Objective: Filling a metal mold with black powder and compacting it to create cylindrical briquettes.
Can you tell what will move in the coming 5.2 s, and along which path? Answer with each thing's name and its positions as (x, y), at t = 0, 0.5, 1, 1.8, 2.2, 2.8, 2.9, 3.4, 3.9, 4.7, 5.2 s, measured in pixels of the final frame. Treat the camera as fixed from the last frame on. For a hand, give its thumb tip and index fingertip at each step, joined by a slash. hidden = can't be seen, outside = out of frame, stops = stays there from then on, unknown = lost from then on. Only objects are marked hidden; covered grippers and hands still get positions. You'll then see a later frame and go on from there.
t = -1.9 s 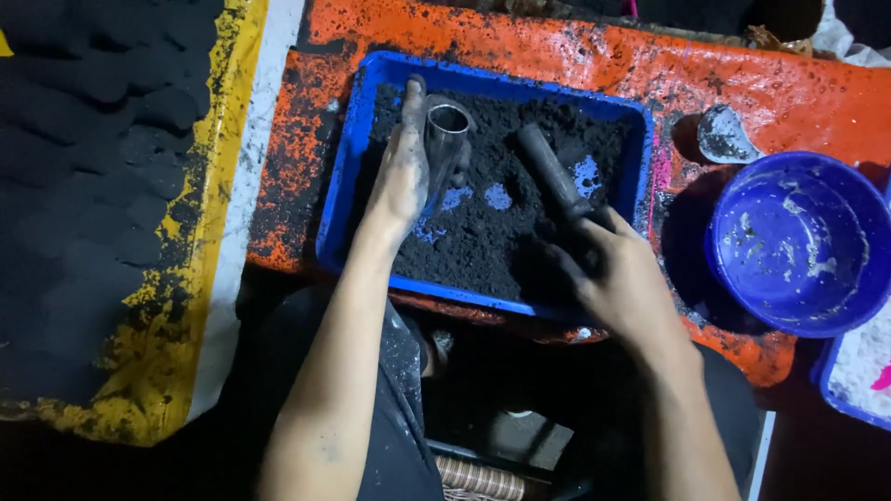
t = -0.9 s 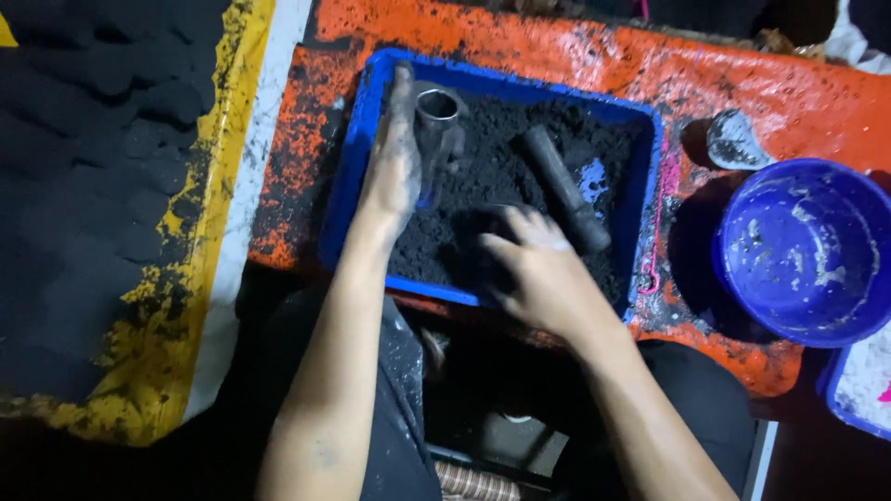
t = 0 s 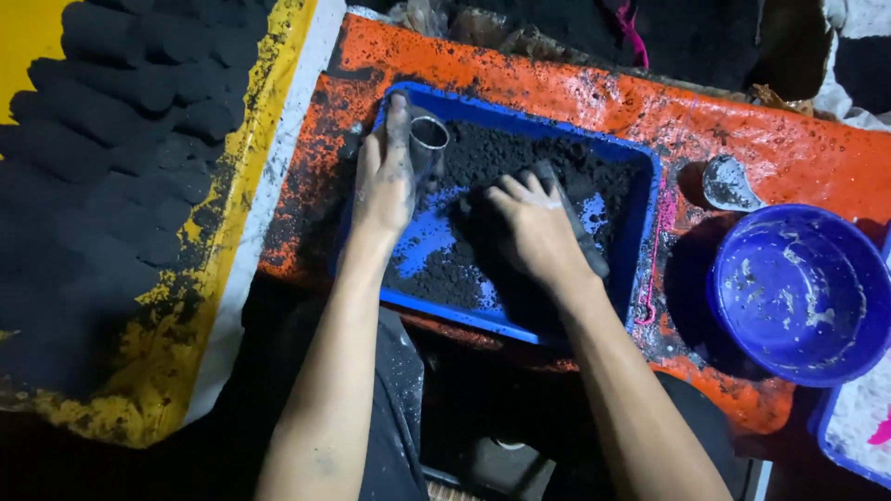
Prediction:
hollow metal tube mold: (426, 153) (424, 149) (433, 157) (443, 163) (442, 161) (470, 172) (467, 172) (465, 179) (465, 175) (466, 171) (456, 168)
dark cylindrical tamping rod: (575, 220) (575, 220) (575, 220) (575, 220) (547, 184) (516, 156) stops
left hand: (397, 120)/(407, 123) (394, 109)/(417, 116) (407, 109)/(435, 138) (427, 107)/(463, 146) (419, 105)/(461, 151) (456, 119)/(488, 167) (449, 124)/(479, 170) (435, 129)/(456, 177) (442, 128)/(460, 179) (456, 126)/(473, 175) (432, 120)/(468, 167)
right hand: (502, 238)/(491, 193) (457, 245)/(440, 193) (450, 230)/(436, 211) (480, 267)/(474, 221) (579, 245)/(581, 172) (592, 229)/(594, 181) (597, 221)/(598, 166) (560, 227)/(556, 212) (575, 231)/(569, 205) (543, 303)/(554, 301) (595, 244)/(571, 205)

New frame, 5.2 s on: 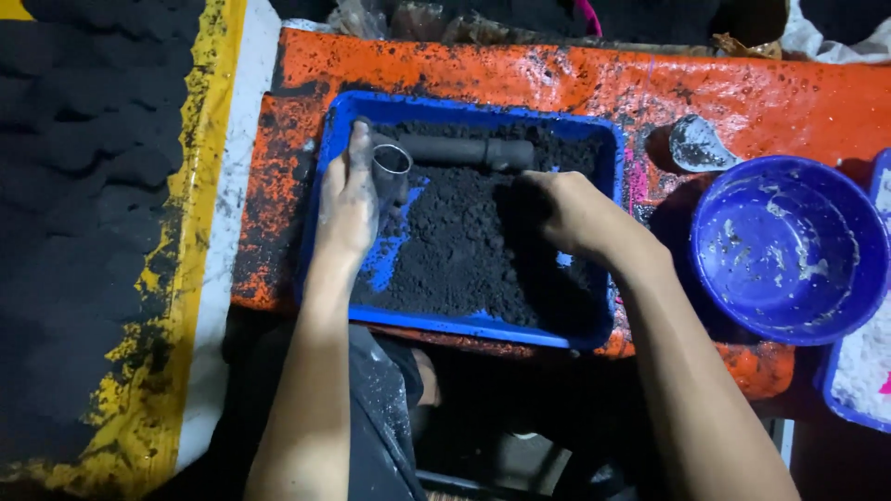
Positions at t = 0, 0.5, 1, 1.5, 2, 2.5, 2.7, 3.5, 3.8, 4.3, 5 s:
hollow metal tube mold: (390, 177) (387, 174) (384, 173) (381, 172) (388, 172) (392, 175) (390, 175) (385, 170) (388, 172) (389, 176) (394, 199)
left hand: (352, 132)/(404, 173) (357, 134)/(385, 152) (356, 129)/(398, 166) (354, 126)/(396, 165) (355, 134)/(380, 158) (348, 129)/(386, 169) (355, 135)/(389, 175) (355, 126)/(399, 163) (364, 125)/(405, 171) (361, 127)/(403, 165) (361, 181)/(369, 164)
right hand: (551, 231)/(524, 193) (575, 293)/(563, 291) (515, 250)/(498, 174) (515, 223)/(509, 193) (493, 275)/(455, 231) (480, 297)/(445, 237) (468, 263)/(441, 242) (474, 221)/(468, 221) (511, 213)/(496, 166) (520, 218)/(508, 194) (480, 283)/(503, 193)

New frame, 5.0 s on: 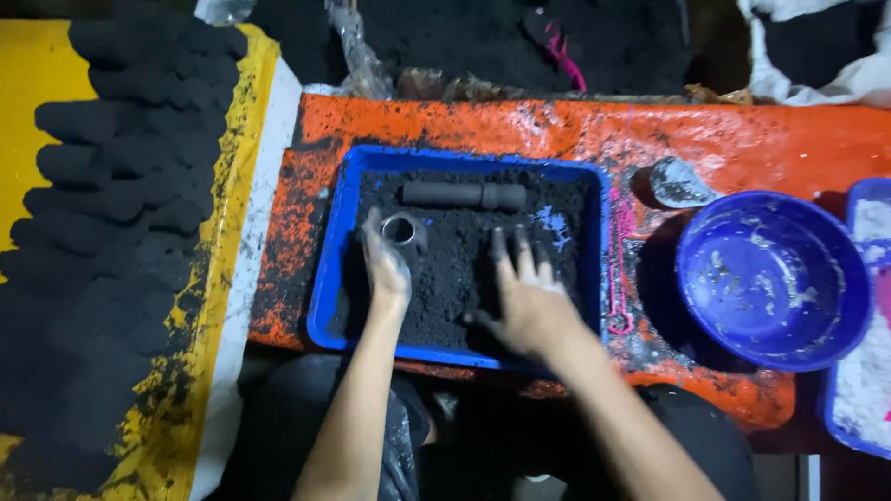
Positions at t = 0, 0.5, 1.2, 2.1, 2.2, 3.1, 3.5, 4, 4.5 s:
hollow metal tube mold: (401, 241) (424, 250) (385, 238) (408, 233) stops
left hand: (371, 226)/(379, 209) (390, 219)/(430, 232) (357, 212)/(402, 228) (378, 218)/(418, 226) (377, 223)/(419, 229) (377, 219)/(412, 213) (373, 216)/(420, 222) (372, 221)/(418, 231) (372, 217)/(420, 231)
right hand: (479, 316)/(498, 233) (521, 268)/(517, 229) (455, 282)/(438, 246) (467, 281)/(455, 257) (469, 277)/(464, 250) (511, 291)/(495, 243) (528, 285)/(518, 214) (465, 327)/(474, 231) (479, 265)/(474, 235)

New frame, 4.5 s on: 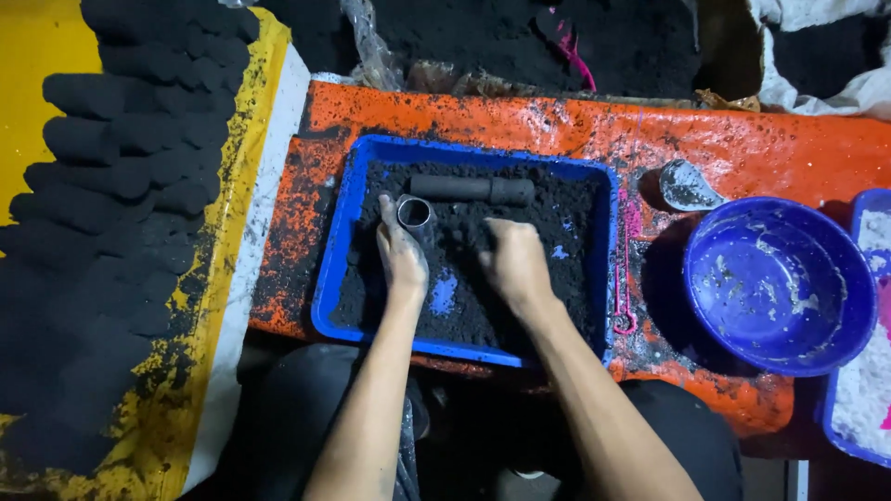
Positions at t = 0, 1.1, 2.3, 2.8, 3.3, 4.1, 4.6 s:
hollow metal tube mold: (415, 224) (426, 222) (428, 224) (429, 230) (438, 229) stops
left hand: (381, 203)/(428, 220) (395, 196)/(442, 210) (396, 203)/(433, 210) (395, 208)/(438, 221) (408, 205)/(449, 221) (412, 213)/(438, 215) (409, 217)/(435, 215)
right hand: (485, 258)/(481, 227) (489, 261)/(481, 229) (525, 259)/(528, 239) (486, 285)/(469, 252) (513, 177)/(497, 179) (480, 280)/(506, 215) (474, 263)/(468, 240)

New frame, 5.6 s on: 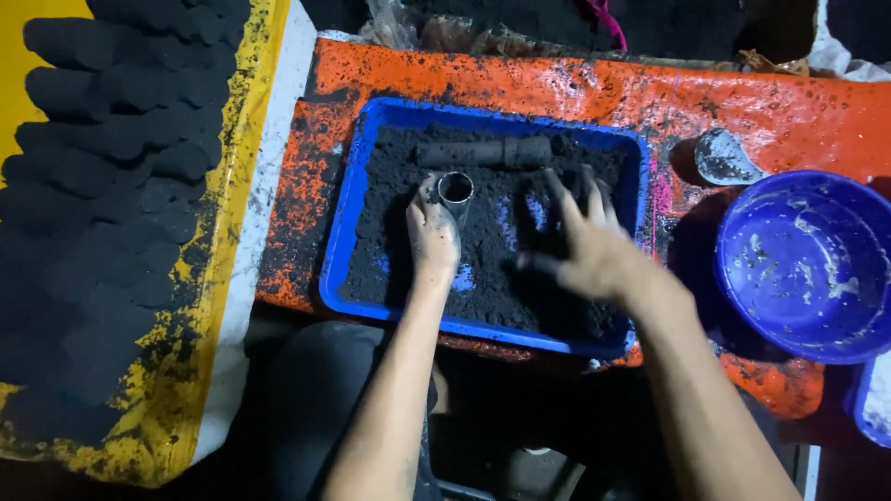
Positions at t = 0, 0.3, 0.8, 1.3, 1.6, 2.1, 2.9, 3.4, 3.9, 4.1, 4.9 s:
hollow metal tube mold: (455, 200) (458, 196) (463, 195) (462, 195) (458, 194) (459, 196) (461, 195) (461, 198) (459, 197) (465, 193) (437, 208)
left hand: (427, 189)/(448, 180) (425, 192)/(442, 184) (428, 177)/(453, 177) (432, 176)/(452, 179) (427, 178)/(457, 176) (436, 176)/(463, 174) (428, 175)/(455, 182) (428, 180)/(451, 174) (427, 185)/(446, 186) (432, 178)/(454, 177) (444, 180)/(449, 165)
right hand: (514, 264)/(550, 172) (507, 313)/(505, 244) (514, 186)/(523, 182) (542, 105)/(477, 117) (510, 250)/(543, 183) (508, 299)/(477, 262) (513, 195)/(516, 170) (521, 312)/(520, 294) (494, 178)/(485, 181) (503, 145)/(502, 140) (621, 148)/(621, 95)

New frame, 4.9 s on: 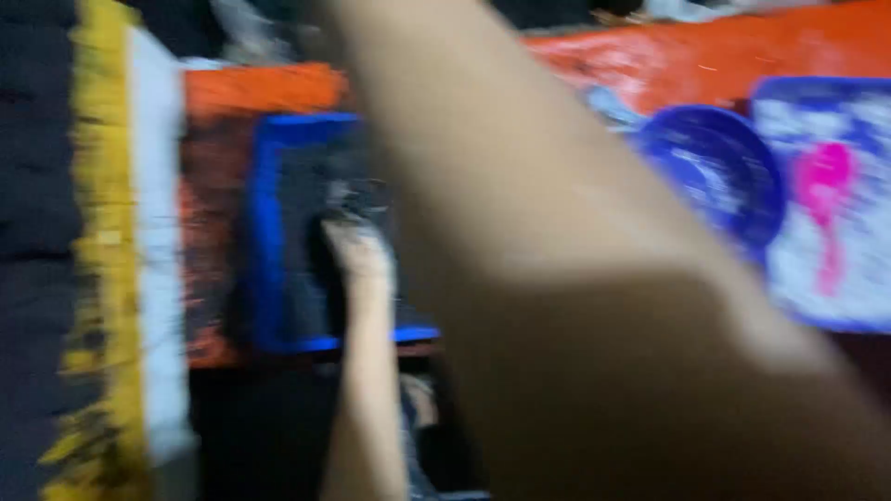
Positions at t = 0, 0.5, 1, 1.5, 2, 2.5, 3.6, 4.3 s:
hollow metal tube mold: (362, 212) (386, 198) (379, 200) (376, 200) (368, 202) (376, 210) (385, 197) (392, 196)
dark cylindrical tamping rod: (370, 147) (370, 147) (387, 149) (348, 150) (271, 201) (317, 208) (281, 198) (293, 195)
left hand: (361, 181)/(364, 164) (350, 178)/(379, 179) (352, 176)/(381, 166) (363, 203)/(358, 182) (344, 182)/(381, 195) (373, 194)/(395, 204) (371, 193)/(388, 203) (383, 189)/(389, 193)
right hand: (527, 114)/(515, 60) (480, 141)/(449, 104) (414, 150)/(435, 149) (464, 148)/(409, 18) (369, 164)/(357, 155) (398, 196)/(399, 178) (345, 194)/(344, 173) (341, 174)/(352, 165)

